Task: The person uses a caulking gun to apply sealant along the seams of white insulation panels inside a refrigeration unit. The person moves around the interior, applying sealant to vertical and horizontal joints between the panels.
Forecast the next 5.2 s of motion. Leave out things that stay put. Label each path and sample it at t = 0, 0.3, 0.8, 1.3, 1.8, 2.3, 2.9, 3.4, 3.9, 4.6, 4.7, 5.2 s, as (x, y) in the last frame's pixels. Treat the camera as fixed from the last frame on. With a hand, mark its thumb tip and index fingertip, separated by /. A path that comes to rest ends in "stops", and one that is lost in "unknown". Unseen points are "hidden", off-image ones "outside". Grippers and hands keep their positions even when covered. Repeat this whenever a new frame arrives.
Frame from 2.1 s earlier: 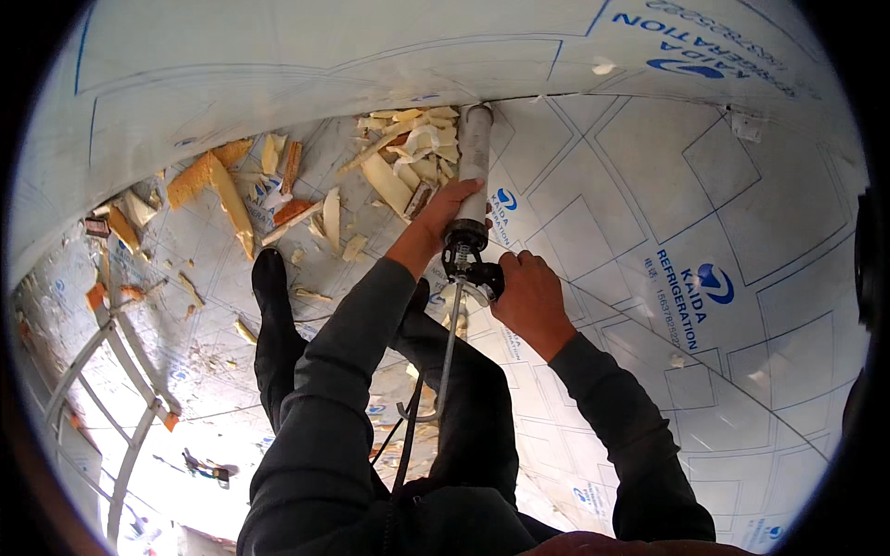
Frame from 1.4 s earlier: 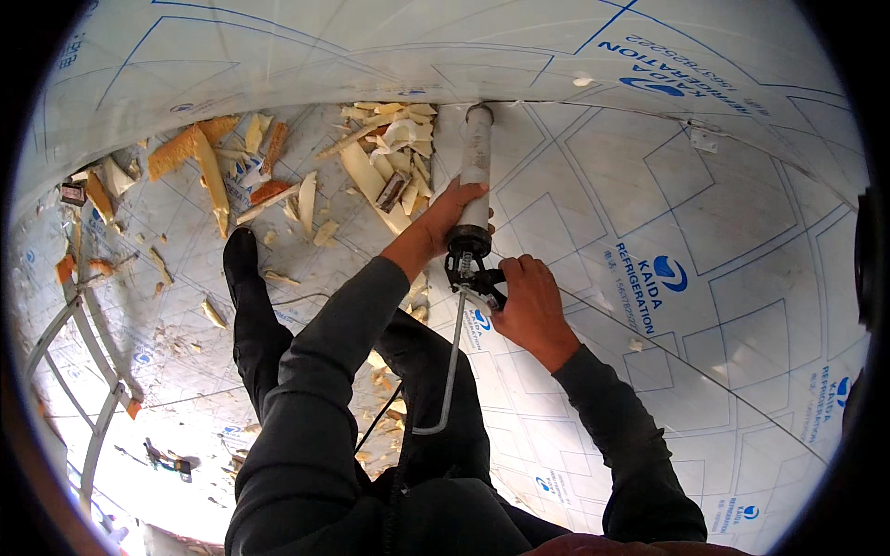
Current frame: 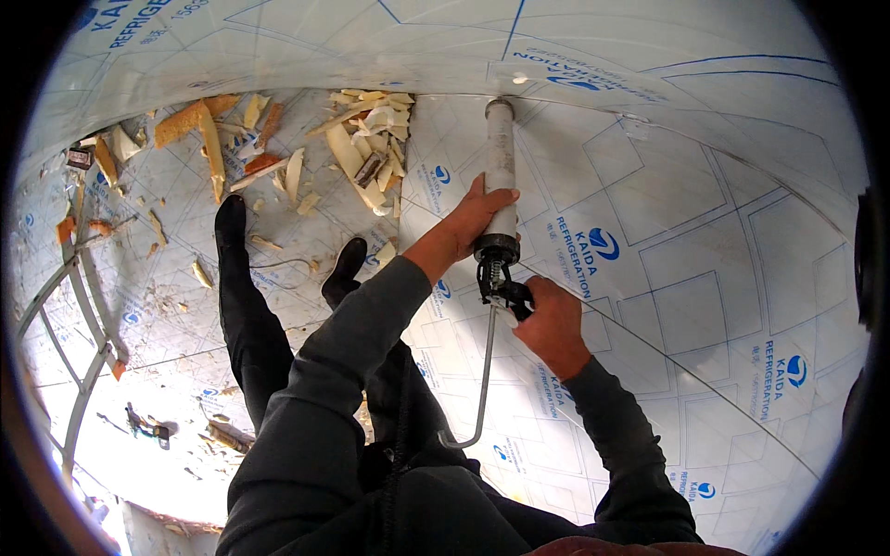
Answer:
caulking gun: (499, 215) (523, 228) (557, 247) (604, 280) (637, 299) (584, 292) (628, 418) (683, 503) (165, 547) hidden hidden hidden
left hand: (519, 193)/(502, 178) (544, 203)/(526, 188) (583, 222)/(558, 201) (637, 255)/(600, 225) (672, 275)/(636, 241) (619, 280)/(592, 237) (632, 471)/(647, 411) (646, 523)/(675, 495) outside/(156, 541) unknown
right hand: (512, 312)/(526, 293) (534, 326)/(550, 307) (561, 346)/(580, 317) (594, 383)/(620, 358) (620, 401)/(648, 378) (560, 402)/(584, 385) (510, 460)/(540, 442) (507, 470)/(538, 452) (370, 502)/(377, 479) (184, 545)/(170, 529) (175, 553)/(161, 536) unknown

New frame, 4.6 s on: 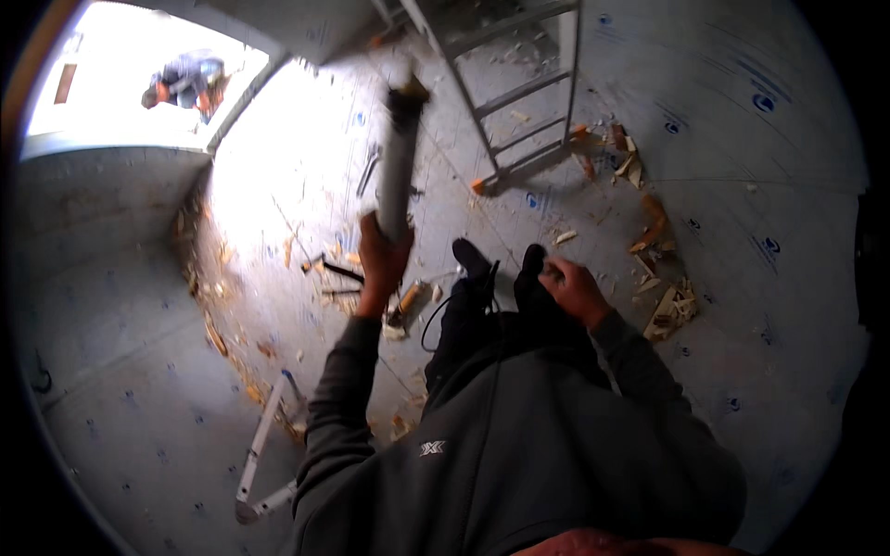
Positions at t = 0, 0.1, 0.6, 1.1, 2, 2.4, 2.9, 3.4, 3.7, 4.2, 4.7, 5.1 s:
caulking gun: (394, 202) (338, 185) (228, 193) (190, 194) (154, 186) (140, 212) (171, 212) (166, 230) (141, 251) (156, 212) (175, 221) (186, 216)
left hand: (408, 226)/(379, 210) (363, 194)/(338, 188) (193, 182)/(197, 184) (161, 193)/(172, 194) (137, 185)/(144, 188) (139, 200)/(137, 217) (176, 207)/(173, 216) (168, 223)/(168, 234) (139, 242)/(143, 250) (152, 220)/(155, 219) (172, 221)/(176, 220) (189, 212)/(192, 214)
right hand: (541, 278)/(547, 264) (512, 260)/(518, 247) (375, 225)/(377, 216) (256, 176)/(248, 205) (200, 153)/(199, 150) (171, 153)/(171, 148) (207, 110)/(212, 108) (178, 139)/(182, 137) (157, 198)/(161, 197) (158, 216)/(165, 211) (172, 220)/(179, 217) (178, 217)/(184, 219)

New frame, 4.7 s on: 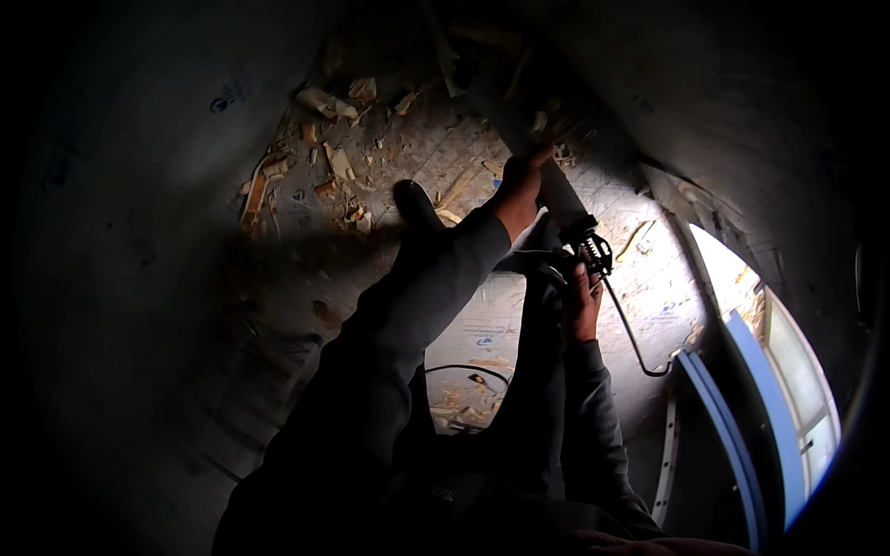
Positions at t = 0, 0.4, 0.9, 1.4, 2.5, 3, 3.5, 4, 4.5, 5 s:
caulking gun: (555, 188) (550, 158) (558, 146) (530, 136) (548, 154) (541, 151) (543, 159) (553, 162) (572, 166) hidden
pale foam scrap: hidden (465, 32) (465, 32) (465, 32) (485, 42) (491, 39) (491, 40) (489, 39) hidden hidden
left hand: (547, 143)/(549, 147) (551, 122)/(541, 121) (556, 111)/(552, 116) (445, 33)/(447, 31) (475, 47)/(469, 28) (480, 40)/(476, 29) (476, 38)/(479, 36) (469, 37)/(475, 34) (506, 120)/(524, 142) unknown
right hand: (574, 268)/(571, 253) (566, 209)/(550, 190) (566, 196)/(563, 180) (534, 198)/(549, 181) (550, 214)/(553, 201) (553, 210)/(536, 198) (556, 215)/(539, 203) (560, 226)/(561, 212) (583, 261)/(586, 252) (590, 390)/(655, 321)

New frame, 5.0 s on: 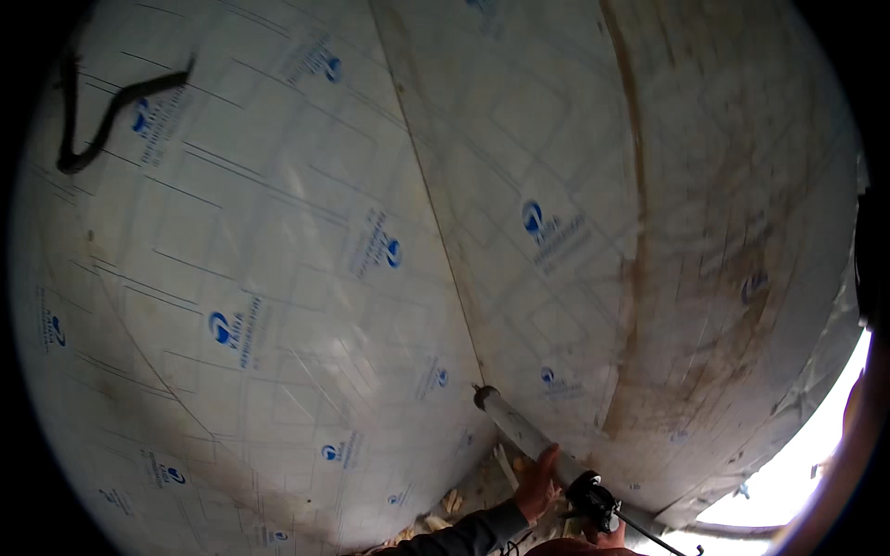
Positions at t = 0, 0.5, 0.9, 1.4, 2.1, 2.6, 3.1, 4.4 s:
caulking gun: (551, 459) (522, 380) (620, 457) hidden hidden hidden hidden hidden
left hand: (552, 448)/(561, 451) (522, 383)/(517, 356) (606, 426)/(622, 422) unknown
right hand: (580, 521)/(585, 506) (544, 461)/(540, 440) (620, 515)/(626, 497) unknown

